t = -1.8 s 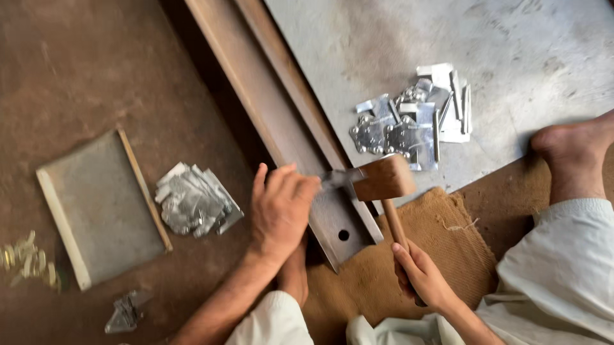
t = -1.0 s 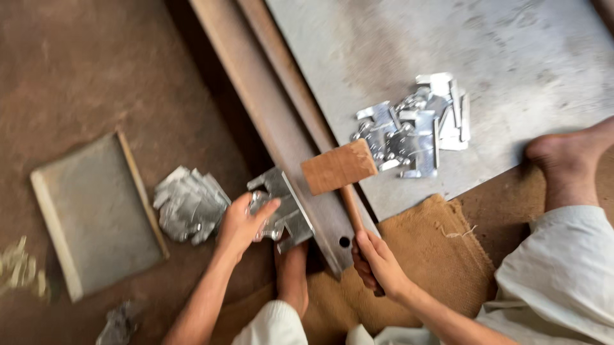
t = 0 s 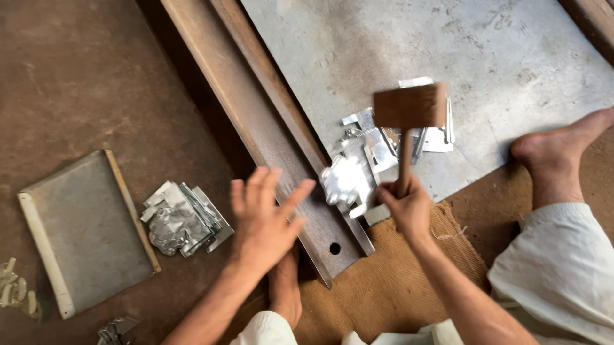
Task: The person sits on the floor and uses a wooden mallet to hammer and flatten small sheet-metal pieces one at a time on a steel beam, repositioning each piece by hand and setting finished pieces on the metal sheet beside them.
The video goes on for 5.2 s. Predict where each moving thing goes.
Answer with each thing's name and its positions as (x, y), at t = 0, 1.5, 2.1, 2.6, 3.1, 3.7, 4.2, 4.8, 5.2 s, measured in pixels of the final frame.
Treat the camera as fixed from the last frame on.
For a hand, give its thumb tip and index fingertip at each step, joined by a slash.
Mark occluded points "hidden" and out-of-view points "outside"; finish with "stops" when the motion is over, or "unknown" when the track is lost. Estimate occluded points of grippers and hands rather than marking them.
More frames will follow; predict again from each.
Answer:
wooden mallet: (408, 125) (346, 164) (368, 184) (386, 210) (384, 183) (364, 170) (383, 202) (354, 187) (369, 167)
shiny sheet-metal latch plate: (351, 180) (334, 195) (315, 194) stops
left hand: (299, 220)/(300, 183) (314, 210)/(326, 189) (302, 210)/(314, 192) (305, 214)/(316, 192) (304, 208)/(317, 188) (302, 202)/(317, 191) (307, 220)/(317, 192) (311, 198)/(318, 191) (303, 205)/(317, 194)
right hand: (383, 191)/(391, 188) (361, 218)/(373, 223) (377, 228)/(378, 242) (393, 249)/(393, 266) (389, 230)/(385, 247) (383, 214)/(379, 233) (395, 242)/(394, 259) (382, 228)/(379, 248) (382, 220)/(375, 238)

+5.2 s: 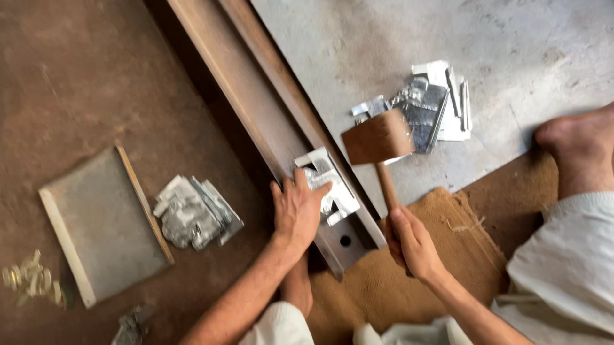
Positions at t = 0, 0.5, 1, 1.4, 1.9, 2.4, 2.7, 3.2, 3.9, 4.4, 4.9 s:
wooden mallet: (380, 158) (386, 186) (378, 200) (381, 170) (382, 172) (392, 176) (339, 180) (404, 78) (491, 113) (485, 171) (377, 173)
shiny sheet-metal latch plate: (326, 186) (326, 187) (324, 187) (326, 187) (325, 179) (273, 204) (278, 210) (197, 213) stops
shiny sheet-metal latch plate: (372, 109) (372, 109) (372, 109) (372, 109) (372, 109) (372, 109) (372, 109) (372, 109) (413, 173) (396, 149) (343, 188)
left hand: (313, 198)/(327, 187) (314, 195)/(330, 183) (311, 199)/(327, 186) (315, 196)/(328, 184) (318, 197)/(325, 182) (270, 199)/(265, 203) (269, 208)/(266, 211) (195, 239)/(192, 218) (393, 196)/(392, 142) (376, 179)/(370, 137) (326, 205)/(335, 184)
right hand: (394, 212)/(388, 231) (411, 235)/(406, 254) (406, 243)/(403, 260) (391, 220)/(384, 234) (399, 228)/(394, 243) (385, 227)/(382, 249) (357, 226)/(359, 248) (404, 137)/(418, 134) (445, 170)/(466, 180) (457, 225)/(462, 233) (391, 216)/(391, 232)

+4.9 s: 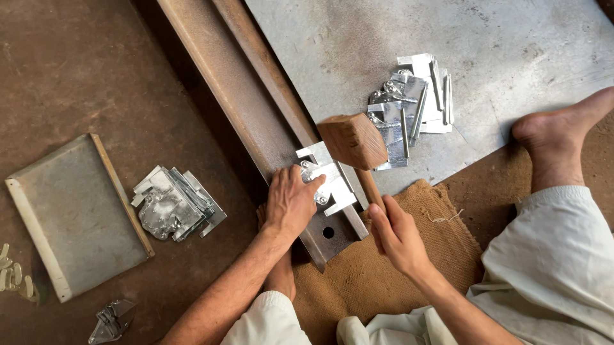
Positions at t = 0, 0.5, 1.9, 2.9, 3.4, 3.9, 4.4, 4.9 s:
wooden mallet: (361, 164) (339, 158) (382, 218) (373, 191) (370, 164) (365, 174) (375, 200) (363, 170)
shiny sheet-metal latch plate: (324, 178) (327, 182) (323, 168) (312, 183) stops
left hand: (310, 195)/(320, 175) (310, 201)/(322, 179) (319, 197)/(322, 168) (299, 200)/(312, 179) (303, 201)/(312, 178) (301, 197)/(311, 183) stops
right hand: (374, 207)/(374, 223) (362, 199)/(360, 209) (401, 260)/(401, 277) (382, 227)/(380, 245) (378, 203)/(374, 223) (375, 215)/(370, 230) (385, 235)/(384, 251) (374, 211)/(371, 226)

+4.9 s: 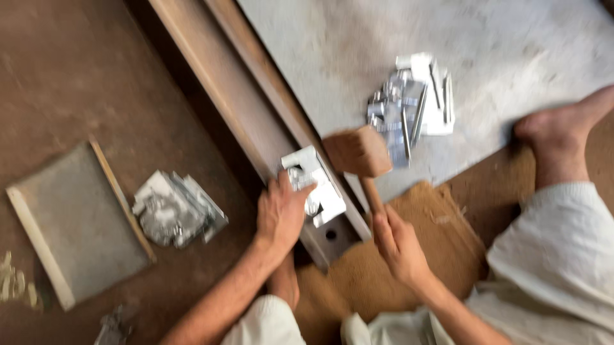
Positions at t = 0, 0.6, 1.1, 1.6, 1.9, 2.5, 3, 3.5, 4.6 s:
wooden mallet: (364, 172) (373, 188) (386, 203) (368, 170) (380, 196) (363, 200) (388, 173) (330, 174) (364, 131)
shiny sheet-metal latch plate: (313, 186) (313, 187) (313, 184) (314, 186) (315, 185) (308, 181) (262, 200) (265, 205) (173, 211)
shiny sheet-metal latch plate: (388, 132) (388, 132) (388, 132) (388, 132) (388, 132) (388, 132) (388, 132) (388, 132) (319, 181)
left hand: (300, 198)/(312, 184) (299, 197)/(312, 187) (299, 197)/(312, 184) (304, 193)/(315, 184) (302, 196)/(313, 185) (306, 193)/(313, 180) (265, 193)/(249, 201) (259, 203)/(254, 201) (320, 208)/(324, 169)
right hand: (376, 214)/(373, 228) (382, 227)/(382, 243) (391, 239)/(390, 253) (375, 217)/(370, 227) (382, 233)/(383, 248) (386, 246)/(388, 262) (391, 224)/(386, 244) (347, 212)/(345, 235) (354, 188)/(369, 187)

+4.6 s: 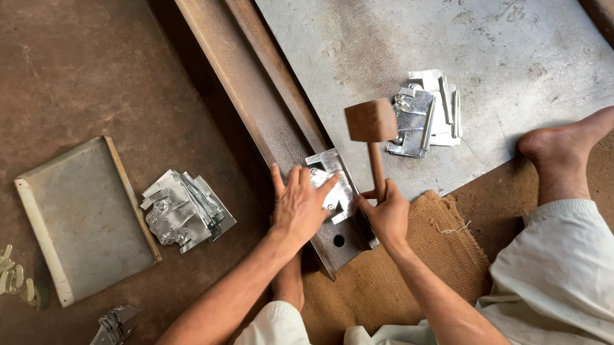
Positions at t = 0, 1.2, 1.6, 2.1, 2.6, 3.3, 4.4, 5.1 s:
wooden mallet: (373, 140) (351, 156) (345, 168) (394, 225) (400, 233) (395, 212) (378, 166) (374, 191)
left hand: (328, 214)/(334, 175) (324, 198)/(331, 181) (327, 207)/(329, 186) (328, 205)/(329, 184) (327, 207)/(330, 184) (306, 199)/(319, 186) (309, 198)/(320, 188) (313, 200)/(318, 190)
right hand: (361, 195)/(376, 195) (365, 200)/(369, 218) (364, 209)/(370, 224) (403, 268)/(405, 282) (412, 273)/(412, 290) (402, 251)/(401, 269) (384, 208)/(383, 225) (392, 234)/(391, 250)

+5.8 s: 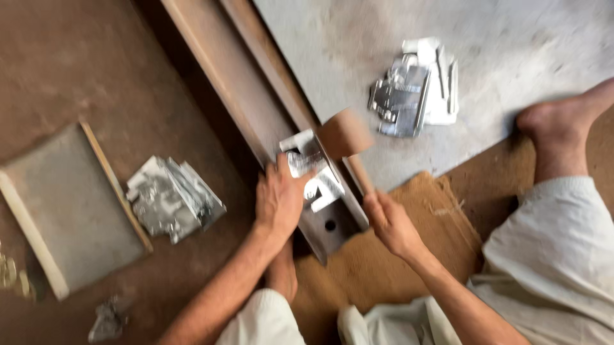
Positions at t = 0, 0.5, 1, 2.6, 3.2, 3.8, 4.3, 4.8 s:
wooden mallet: (351, 153) (377, 185) (375, 157) hidden (323, 169) (355, 177) (441, 217) (463, 186)
shiny sheet-metal latch plate: (311, 171) (311, 170) (312, 169) (317, 160) (261, 182) (231, 173) (179, 190) (169, 202)
left hand: (309, 180)/(300, 164) (308, 174)/(306, 165) (302, 181)/(314, 170) (311, 165)/(313, 155) (256, 179)/(245, 182) (210, 193)/(212, 184) (176, 189)/(176, 174) (361, 129)/(376, 92)
right hand: (376, 196)/(372, 212) (387, 222)/(385, 238) (374, 199)/(372, 215) unknown

